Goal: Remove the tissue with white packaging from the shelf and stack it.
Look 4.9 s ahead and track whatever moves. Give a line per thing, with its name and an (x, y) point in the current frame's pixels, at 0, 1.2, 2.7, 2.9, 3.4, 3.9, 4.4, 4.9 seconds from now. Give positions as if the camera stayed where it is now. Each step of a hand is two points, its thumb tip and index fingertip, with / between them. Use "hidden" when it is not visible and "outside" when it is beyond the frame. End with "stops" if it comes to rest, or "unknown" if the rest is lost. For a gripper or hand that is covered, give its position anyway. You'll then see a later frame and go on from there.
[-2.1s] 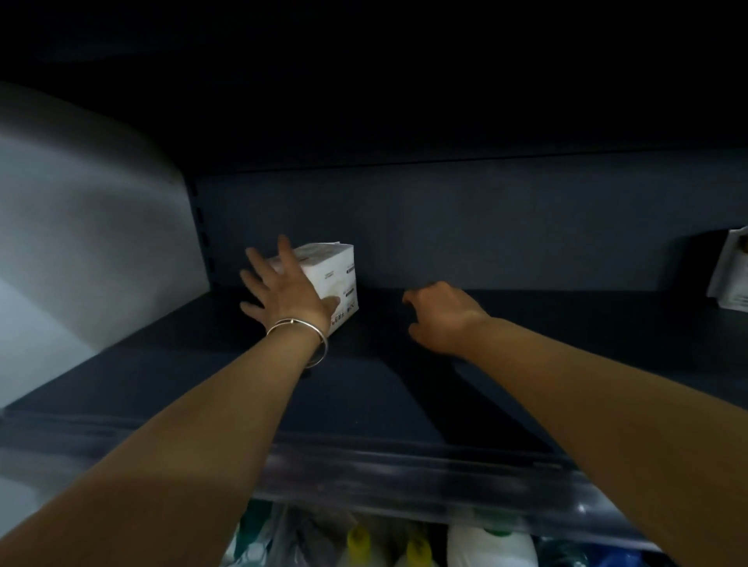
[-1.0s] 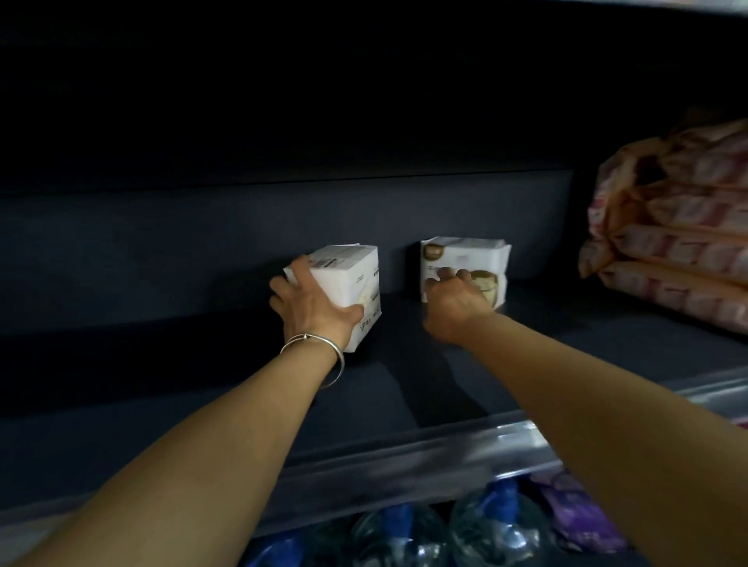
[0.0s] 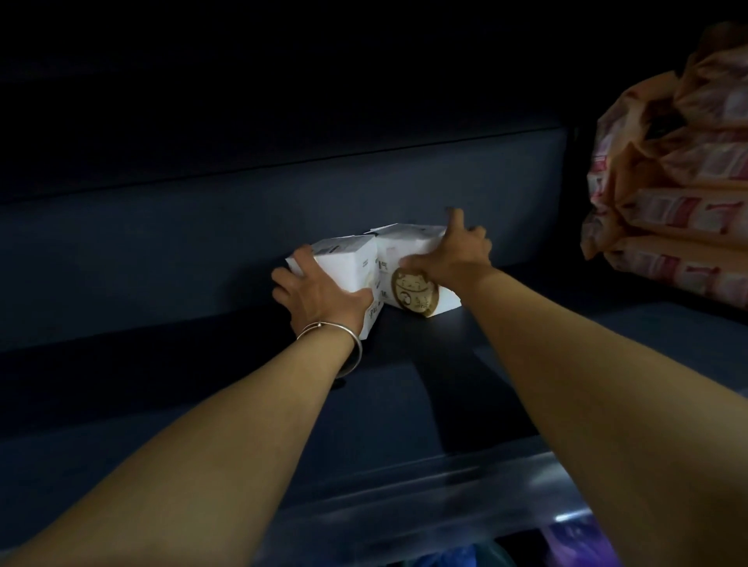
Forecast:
white tissue pack with gold emblem: (340, 281) (254, 560) outside outside outside outside outside hidden
white tissue pack with gold emblem: (418, 269) outside outside outside outside hidden hidden hidden
left hand: (366, 292)/(312, 251) outside/(98, 495) outside outside outside unknown
right hand: (400, 262)/(445, 221) outside outside outside outside unknown

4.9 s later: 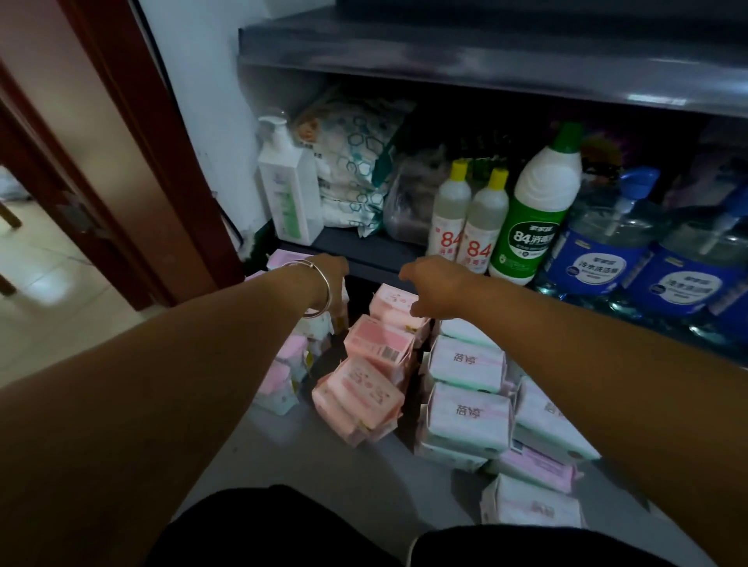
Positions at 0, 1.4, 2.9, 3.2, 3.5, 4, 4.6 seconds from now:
pink and mint tissue pack: (311, 327) (311, 327) (285, 275) (259, 198) (248, 81) outside outside
pink and mint tissue pack: (292, 262) (292, 262) (335, 220) (330, 145) (345, 36) outside outside
left hand: (342, 317)/(344, 270) (280, 306)/(300, 270) (266, 283)/(293, 256) (253, 219)/(272, 184) (260, 114)/(271, 78) outside outside
right hand: (412, 301)/(404, 275) (317, 283)/(321, 258) (341, 202)/(354, 198) (342, 118)/(352, 113) outside outside outside

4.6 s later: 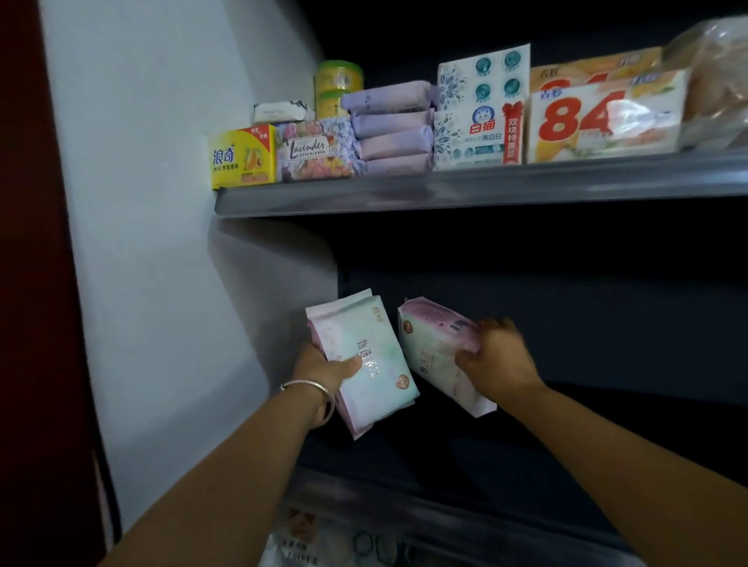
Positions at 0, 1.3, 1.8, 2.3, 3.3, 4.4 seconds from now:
pink and mint tissue pack: (362, 362) (347, 380) (364, 360) (370, 349) (365, 331) (365, 331)
pink and mint tissue pack: (445, 354) (420, 344) (443, 360) (437, 363) (414, 355) (387, 340)
left hand: (363, 364)/(350, 351) (354, 400)/(342, 348) (374, 377)/(358, 335) (388, 365)/(364, 326) (367, 367)/(375, 344) (354, 355)/(353, 321)
right hand: (463, 348)/(476, 332) (442, 336)/(452, 322) (460, 353)/(470, 332) (454, 357)/(462, 335) (432, 352)/(439, 344) (428, 315)/(404, 342)

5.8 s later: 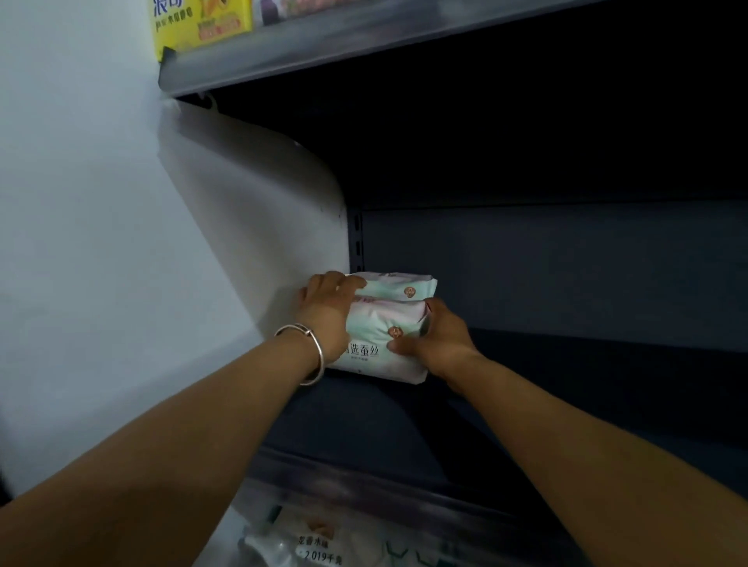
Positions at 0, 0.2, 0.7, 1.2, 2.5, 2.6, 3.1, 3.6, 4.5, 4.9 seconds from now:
pink and mint tissue pack: (376, 340) (367, 329) (359, 326) (381, 333) stops
pink and mint tissue pack: hidden hidden hidden hidden outside outside outside outside outside (480, 379)
pink and mint tissue pack: hidden hidden hidden hidden outside outside outside outside outside (381, 540)
left hand: (344, 326)/(361, 276) (349, 338)/(360, 310) (341, 347)/(357, 334) (334, 369)/(348, 346) outside outside outside outside outside (334, 507)/(376, 420)
right hand: (386, 343)/(406, 307) (390, 325)/(414, 299) (397, 313)/(428, 298) (402, 360)/(396, 338) outside outside outside outside outside (540, 391)/(562, 384)

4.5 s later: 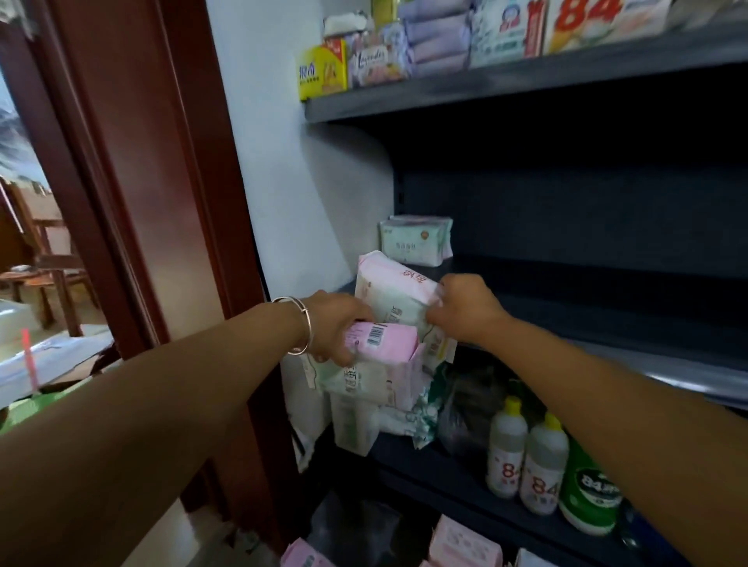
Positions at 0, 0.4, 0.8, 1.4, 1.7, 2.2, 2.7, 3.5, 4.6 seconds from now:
pink and mint tissue pack: (403, 302) (435, 244) (437, 221) (442, 201) (439, 208) (438, 225) (437, 218) (428, 232) (436, 219)
pink and mint tissue pack: (368, 365) (393, 287) (401, 266) (383, 233) (383, 225) (390, 235) (401, 240) (390, 249) (372, 232)
left hand: (354, 355)/(369, 332) (379, 283)/(396, 262) (387, 262)/(403, 245) (381, 231)/(378, 218) (390, 213)/(376, 207) (394, 222)/(384, 223) (396, 223)/(392, 232) (385, 227)/(375, 239) (371, 217)/(357, 210)
right hand: (433, 308)/(438, 302) (463, 252)/(470, 248) (462, 235)/(470, 231) (455, 214)/(466, 214) (445, 220)/(457, 216) (443, 220)/(458, 226) (443, 214)/(453, 215) (429, 213)/(445, 213) (446, 231)/(462, 221)

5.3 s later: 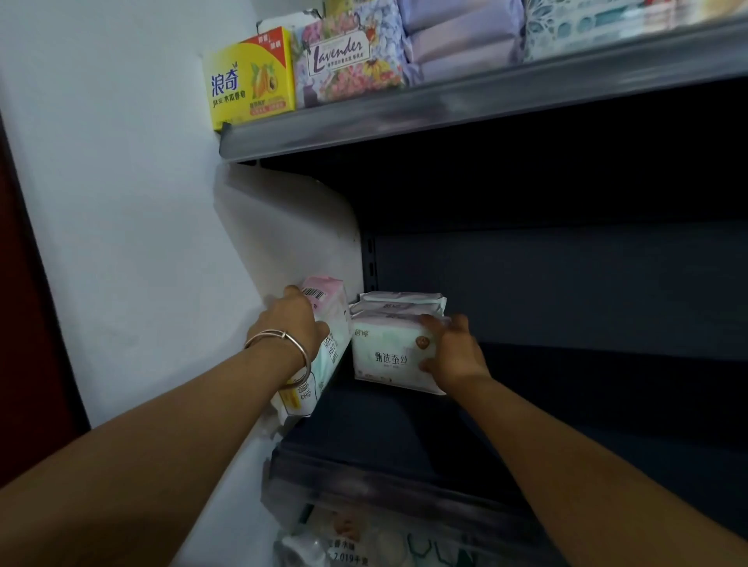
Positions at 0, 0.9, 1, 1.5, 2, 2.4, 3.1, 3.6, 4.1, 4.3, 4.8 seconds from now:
pink and mint tissue pack: (399, 352) (388, 320) (388, 320) (388, 320) (388, 320) (388, 320) (388, 320) (388, 320) hidden hidden hidden
pink and mint tissue pack: (316, 346) (362, 365) (382, 370) (442, 353) (417, 356) (399, 380) (388, 383) (410, 425) hidden hidden hidden
left hand: (318, 321)/(295, 302) (368, 341)/(364, 319) (387, 345)/(387, 324) (380, 290)/(368, 341) (371, 337)/(367, 334) (338, 386)/(337, 371) (333, 408)/(341, 383) outside/(349, 554) outside outside outside
right hand: (424, 361)/(419, 314) (406, 349)/(398, 309) (412, 367)/(400, 327) (462, 366)/(469, 319) (474, 343)/(458, 324) (416, 370)/(423, 331) (412, 388)/(435, 320) outside/(406, 541) outside outside outside

